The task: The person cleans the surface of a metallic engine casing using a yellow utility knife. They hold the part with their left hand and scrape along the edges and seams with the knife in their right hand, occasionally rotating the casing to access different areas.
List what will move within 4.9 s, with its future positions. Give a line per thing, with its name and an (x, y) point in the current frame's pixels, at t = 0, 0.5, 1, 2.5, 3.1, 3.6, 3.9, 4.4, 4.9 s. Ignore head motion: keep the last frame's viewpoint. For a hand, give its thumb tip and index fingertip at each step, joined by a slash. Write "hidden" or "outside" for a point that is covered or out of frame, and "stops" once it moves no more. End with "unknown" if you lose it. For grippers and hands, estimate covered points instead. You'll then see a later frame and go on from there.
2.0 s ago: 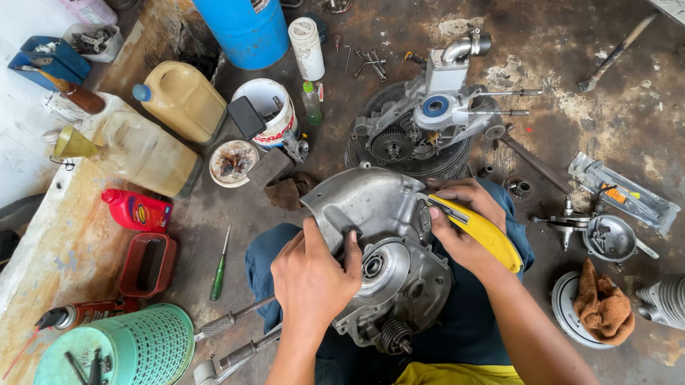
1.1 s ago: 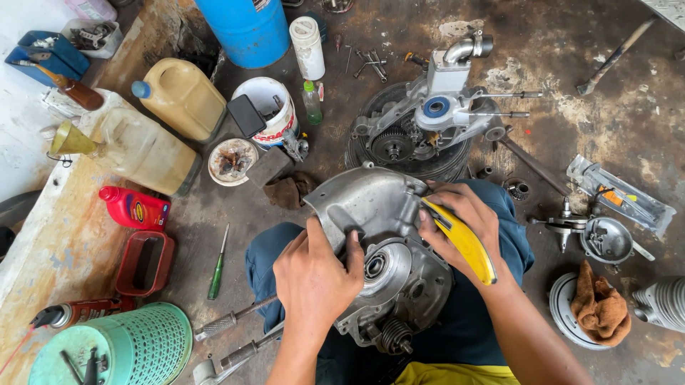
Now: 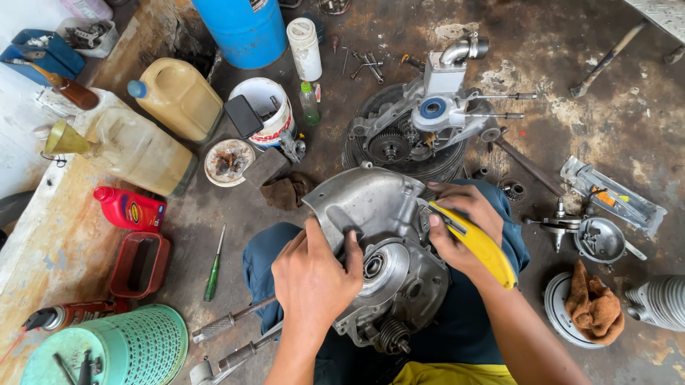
yellow utility knife: (475, 242) (429, 255) (424, 250) (487, 229) (463, 232) (481, 225) (481, 225) (470, 227) (475, 225)
right hand: (429, 213)/(440, 206) (424, 219)/(410, 196) (420, 219)/(411, 199) (438, 213)/(454, 195) (423, 209)/(440, 198) (428, 210)/(450, 209) (427, 209)/(444, 198) (424, 213)/(439, 201) (425, 217)/(436, 199)

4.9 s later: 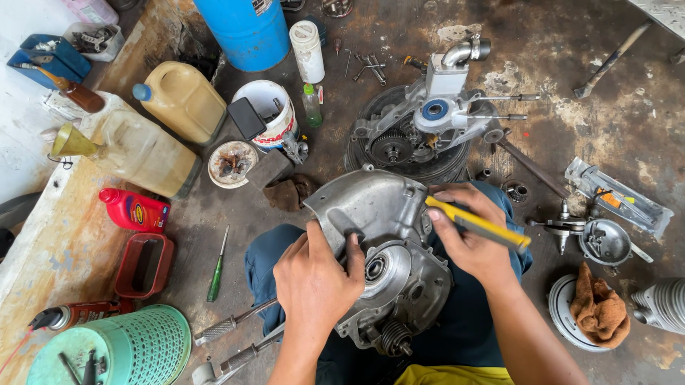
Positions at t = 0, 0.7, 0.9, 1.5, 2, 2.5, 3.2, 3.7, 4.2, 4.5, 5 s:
silver metal engine casing: (381, 248) (379, 250) (377, 249) (368, 239) (415, 226) (499, 168) (464, 157) (460, 158) (456, 157) stops
yellow utility knife: (478, 224) (448, 217) (434, 217) outside outside (558, 259) (557, 248) (556, 240) stops
flat brownish metal file: hidden hidden hidden hidden (534, 211) (534, 211) (534, 211) (518, 203) (636, 146) outside (639, 117)
left hand: (347, 235)/(326, 242) (347, 238)/(326, 241) (346, 239)/(325, 247) (334, 220)/(296, 232) (388, 242)/(366, 195) (482, 165)/(450, 128) (441, 146)/(429, 128) (433, 153)/(417, 158) (448, 146)/(418, 138) (459, 143)/(422, 170) (455, 146)/(423, 168)
right hand: (428, 215)/(439, 198) (424, 213)/(437, 197) (422, 212)/(431, 197) (583, 172)/(586, 154) (520, 232)/(525, 227) (477, 275)/(497, 272) (486, 240)/(495, 239) (467, 238)/(484, 225) (512, 205)/(519, 191) (531, 186)/(541, 155) (493, 178)/(507, 166)

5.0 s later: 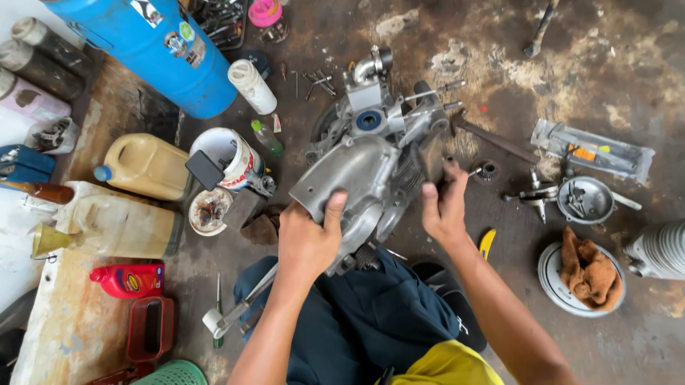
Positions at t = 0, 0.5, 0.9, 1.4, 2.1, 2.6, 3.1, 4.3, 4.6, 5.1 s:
silver metal engine casing: (353, 198) (348, 196) (344, 195) (346, 199) (340, 197) (339, 197) (337, 199) (325, 197) stops
flat brownish metal file: (433, 158) (396, 180) (400, 187) (403, 184) (408, 192) (415, 205) (401, 207) (434, 189) (409, 178) (397, 184)
left hand: (342, 188)/(331, 209) (341, 194)/(327, 209) (338, 194)/(323, 208) (341, 201)/(322, 206) (333, 197)/(322, 211) (324, 197)/(322, 211) (323, 194)/(321, 224) (288, 185)/(298, 221) (291, 186)/(301, 219) (294, 189)/(304, 217)
right hand: (426, 187)/(438, 170) (399, 191)/(408, 174) (404, 194)/(416, 177) (419, 188)/(431, 171) (410, 198)/(422, 184) (412, 209)/(416, 202) (401, 212)/(405, 204) (435, 198)/(442, 183) (376, 195)/(404, 177) (364, 194)/(391, 175)

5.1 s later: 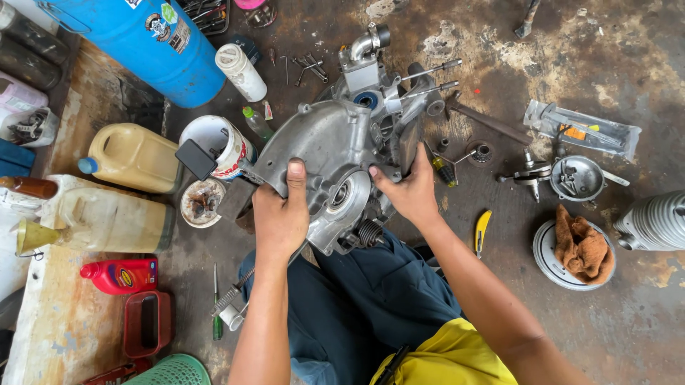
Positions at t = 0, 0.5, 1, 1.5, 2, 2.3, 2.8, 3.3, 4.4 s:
silver metal engine casing: (326, 173) (327, 172) (325, 172) (334, 170) (350, 164) (341, 166) (336, 166) (335, 168) (321, 169)
yellow utility knife: (482, 230) (482, 230) (482, 230) (482, 230) (482, 230) (490, 213) (472, 136) (443, 161) (389, 166)
flat brownish metal file: (410, 147) (403, 148) (401, 147) (469, 137) (458, 211) (454, 232) stops
left hand: (297, 163)/(306, 194) (298, 158)/(309, 196) (297, 160)/(306, 195) (305, 161)/(311, 191) (312, 157)/(318, 180) (304, 159)/(312, 192) (298, 156)/(305, 200) (296, 157)/(302, 203) (285, 163)/(301, 189)
right hand: (366, 170)/(393, 150) (371, 169)/(398, 157) (371, 169)/(397, 157) (452, 164)/(458, 154) (451, 232)/(470, 221) (475, 231)/(504, 229) (466, 152)/(467, 153) (452, 167)/(433, 159) (363, 173)/(369, 159)

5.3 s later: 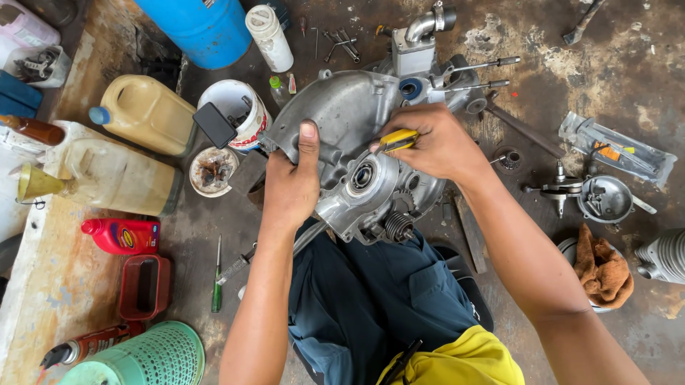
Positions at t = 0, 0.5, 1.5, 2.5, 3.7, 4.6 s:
silver metal engine casing: (351, 153) (351, 154) (311, 183) (290, 199) (283, 201) (291, 190)
yellow utility knife: (397, 140) (386, 158) (382, 303) outside outside (113, 378)
left hand: (309, 117)/(325, 165) (312, 118)/(323, 171) (275, 196)/(286, 224) (272, 221)/(273, 247) (270, 225)/(278, 239) (288, 224)/(290, 219)
right hand: (379, 151)/(383, 145) (368, 156)/(376, 145) (524, 230)/(446, 172) (358, 203)/(372, 194) (352, 214)/(362, 199) (352, 211)/(362, 197)

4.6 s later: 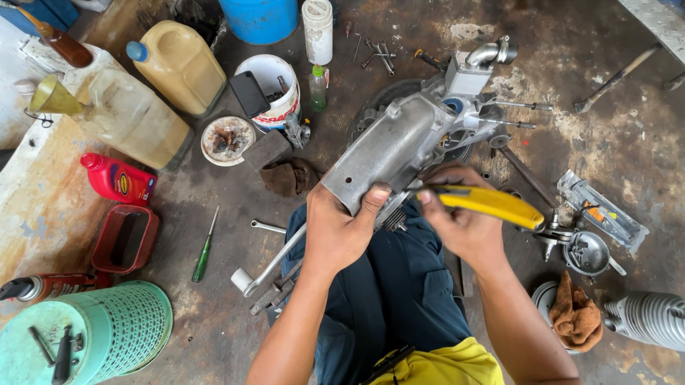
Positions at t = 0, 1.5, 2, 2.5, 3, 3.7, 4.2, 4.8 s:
silver metal engine casing: (391, 158) (391, 159) (392, 169) (391, 167) (390, 172) (391, 167) (391, 169) (400, 168)
yellow utility knife: (486, 203) (467, 238) (470, 247) (463, 252) (464, 251) (462, 253) (530, 246) (499, 242)
left hand: (385, 188)/(374, 187) (386, 189)/(374, 177) (393, 197)/(378, 193) (386, 199)/(377, 195) (381, 199)/(373, 197) (385, 195)/(374, 194) (386, 208)/(376, 185) (389, 201)/(373, 184)
right hand: (422, 197)/(433, 187) (415, 211)/(425, 201) (419, 217)/(429, 207) (412, 222)/(423, 212) (416, 223)/(425, 212) (413, 217)/(423, 208) (483, 209)/(493, 203) (445, 217)/(462, 202)

